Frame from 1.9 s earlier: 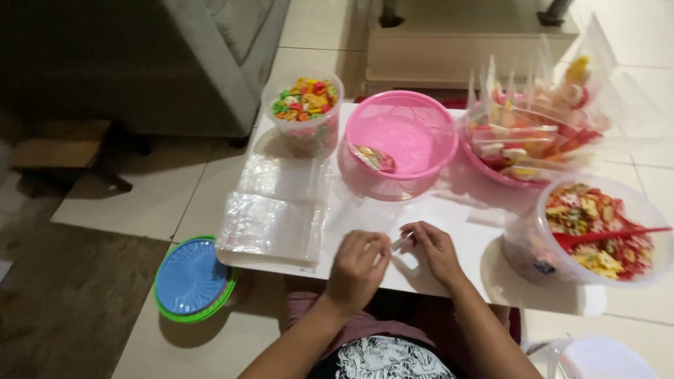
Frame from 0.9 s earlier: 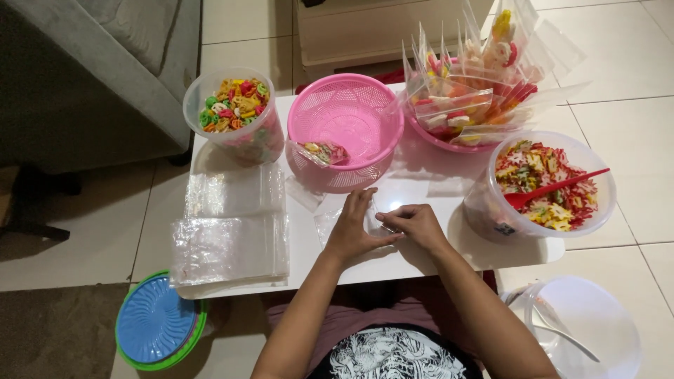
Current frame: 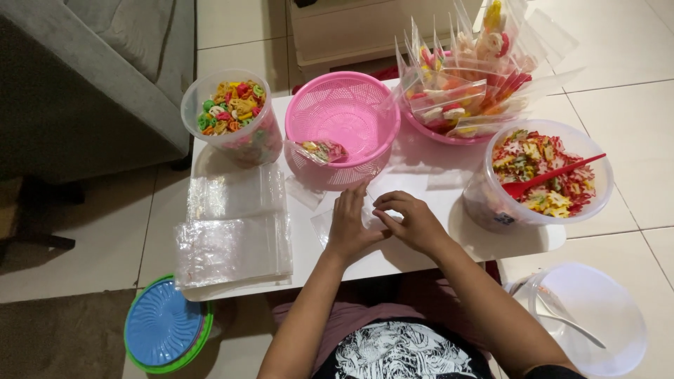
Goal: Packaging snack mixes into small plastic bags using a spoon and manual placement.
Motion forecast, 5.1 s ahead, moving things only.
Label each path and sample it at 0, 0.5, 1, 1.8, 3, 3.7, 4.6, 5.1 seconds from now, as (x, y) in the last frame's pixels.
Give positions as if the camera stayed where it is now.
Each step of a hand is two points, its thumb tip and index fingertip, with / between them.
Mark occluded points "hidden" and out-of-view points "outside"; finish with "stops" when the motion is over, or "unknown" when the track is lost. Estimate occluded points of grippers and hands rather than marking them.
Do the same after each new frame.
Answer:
red plastic spoon: (546, 177) (546, 177) (546, 177) (538, 185) (512, 153) (491, 175) (477, 182) (415, 177)
clear tub of red and yellow snack mix: (540, 179) (540, 179) (540, 179) (538, 183) (485, 194) stops
left hand: (395, 230)/(370, 180) (393, 237)/(377, 189) (394, 238)/(380, 190) (391, 223)/(371, 191) (393, 227)/(372, 193) (389, 222)/(371, 190) (388, 222)/(369, 193) (387, 228)/(367, 194)
right hand: (377, 214)/(376, 213) (377, 215)/(373, 208) (377, 218)/(373, 210) (581, 128)/(587, 145) (534, 158)/(531, 149) (511, 179)/(504, 172) (510, 181)/(503, 178) (445, 184)/(439, 171)

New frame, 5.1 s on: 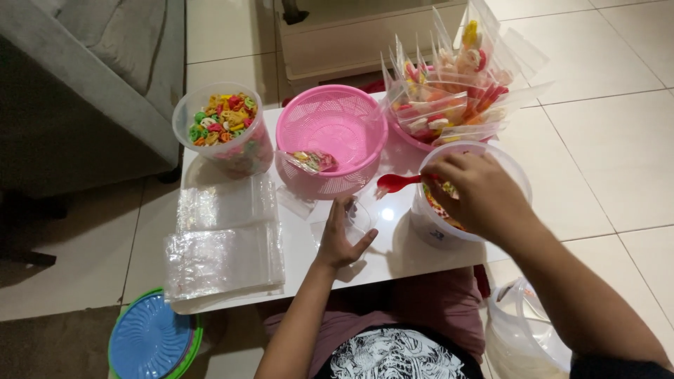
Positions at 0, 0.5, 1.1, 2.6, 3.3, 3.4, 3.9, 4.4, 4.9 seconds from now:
red plastic spoon: (401, 181) (456, 190) (464, 187) (439, 156) (458, 185) (460, 182) (462, 191) (458, 204) (459, 180)
right hand: (429, 188)/(423, 175) (477, 195)/(473, 184) (482, 188)/(476, 184) (463, 164)/(464, 154) (480, 186)/(477, 183) (485, 183)/(482, 180) (484, 187)/(484, 191) (480, 199)/(481, 202) (488, 178)/(483, 176)

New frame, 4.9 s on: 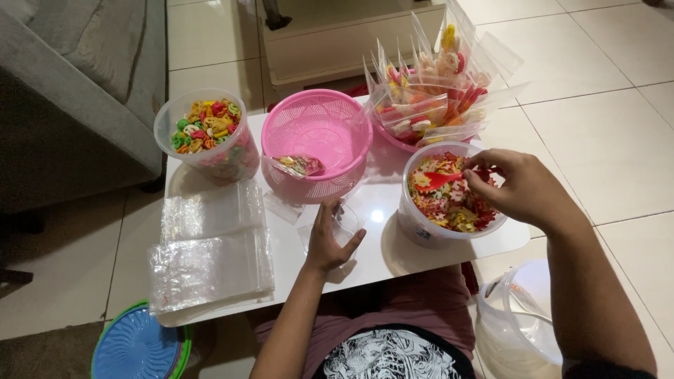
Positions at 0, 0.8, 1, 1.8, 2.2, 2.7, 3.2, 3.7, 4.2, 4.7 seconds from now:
red plastic spoon: (442, 179) (433, 160) (440, 181) (445, 178) (392, 187) (451, 171) (442, 184) (445, 187) (388, 183) (449, 179)
right hand: (469, 177)/(465, 175) (458, 163)/(465, 157) (464, 177)/(467, 178) (469, 177)/(468, 177) (414, 186)/(415, 178) (472, 166)/(470, 164) (460, 181)/(460, 180) (466, 183)/(465, 185) (408, 185)/(408, 180) (469, 174)/(467, 172)

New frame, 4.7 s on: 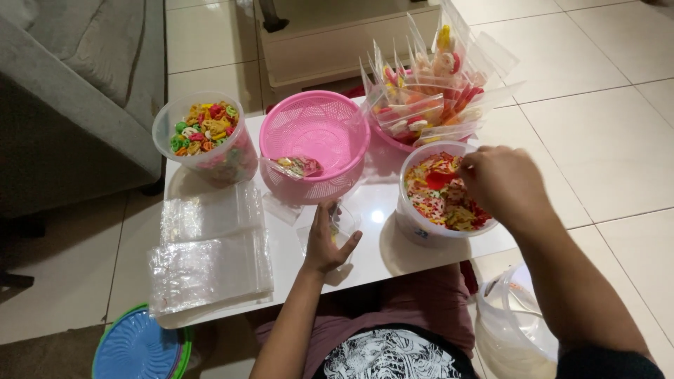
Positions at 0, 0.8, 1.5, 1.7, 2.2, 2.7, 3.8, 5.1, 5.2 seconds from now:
small clear plastic bag: (340, 225) (341, 226) (340, 227) (339, 226) (327, 221) (302, 216) (335, 232) (347, 233) (348, 234)
red plastic spoon: (444, 178) (443, 166) (421, 157) (431, 188) (475, 189) stops
clear tub of red and yellow snack mix: (448, 195) (448, 195) (448, 195) (448, 195) (455, 194) (474, 182) stops
left hand: (359, 234)/(339, 203) (360, 233)/(340, 205) (358, 233)/(338, 204) (358, 233)/(338, 204) (344, 222)/(330, 203) (261, 199)/(322, 176) (326, 212)/(341, 203) (343, 226)/(347, 217) (343, 225)/(347, 217)
right hand: (466, 173)/(464, 171) (462, 167)/(464, 167) (445, 160)/(452, 153) (453, 187)/(453, 185) (417, 224)/(421, 188) (428, 205)/(443, 168) (342, 223)/(335, 222) (344, 244)/(344, 228) (340, 244)/(340, 231)

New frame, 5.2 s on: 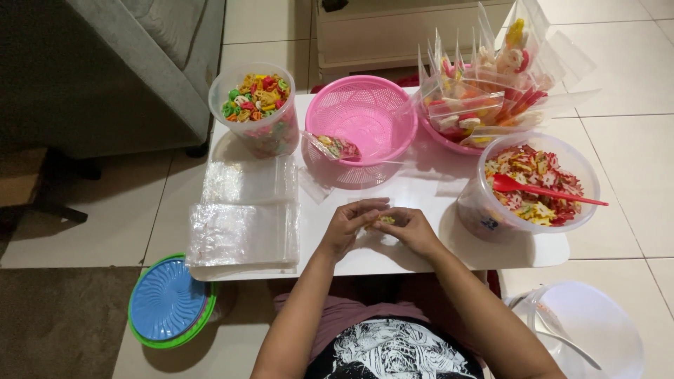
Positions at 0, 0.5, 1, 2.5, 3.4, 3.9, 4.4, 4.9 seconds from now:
small clear plastic bag: (382, 221) (376, 220) (381, 218) (368, 213) (365, 218) (376, 210) (382, 213) (385, 212)
left hand: (379, 211)/(385, 203) (373, 205)/(380, 198) (375, 206)/(384, 201) (376, 210)/(369, 202) (372, 206)/(368, 200) (365, 200)/(368, 192) (375, 202)/(377, 203) (384, 218)/(378, 200)
right hand: (372, 230)/(373, 217) (373, 230)/(372, 218) (374, 232)/(374, 218) (385, 213)/(384, 210) (383, 212)/(381, 211) (391, 206)/(384, 199) (384, 213)/(387, 210) (396, 210)/(391, 206)

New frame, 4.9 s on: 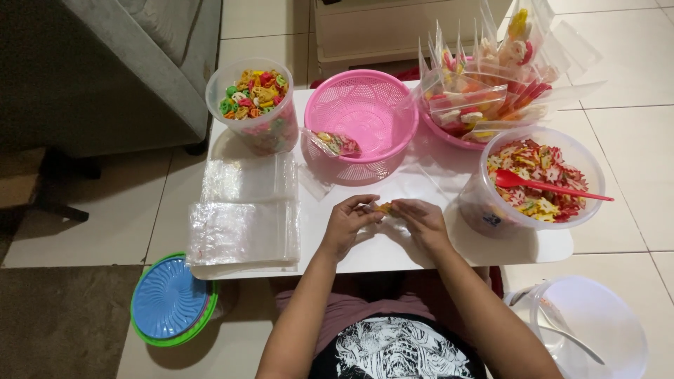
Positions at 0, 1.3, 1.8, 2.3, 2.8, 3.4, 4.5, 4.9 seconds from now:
small clear plastic bag: (385, 211) (379, 205) (380, 207) (380, 214) (379, 216) (377, 216) (379, 201) (364, 201)
left hand: (384, 217)/(378, 199) (377, 213)/(363, 184) (376, 212)/(369, 197) (375, 204)/(374, 200) (377, 207)/(374, 205) (370, 200)/(368, 198) (405, 216)/(358, 174) (389, 216)/(360, 173)
right hand: (396, 209)/(391, 205) (378, 220)/(382, 200) (384, 211)/(384, 205) (387, 210)/(385, 209) (384, 214)/(385, 210) (382, 216)/(386, 208) (373, 248)/(376, 229) (440, 235)/(434, 212)

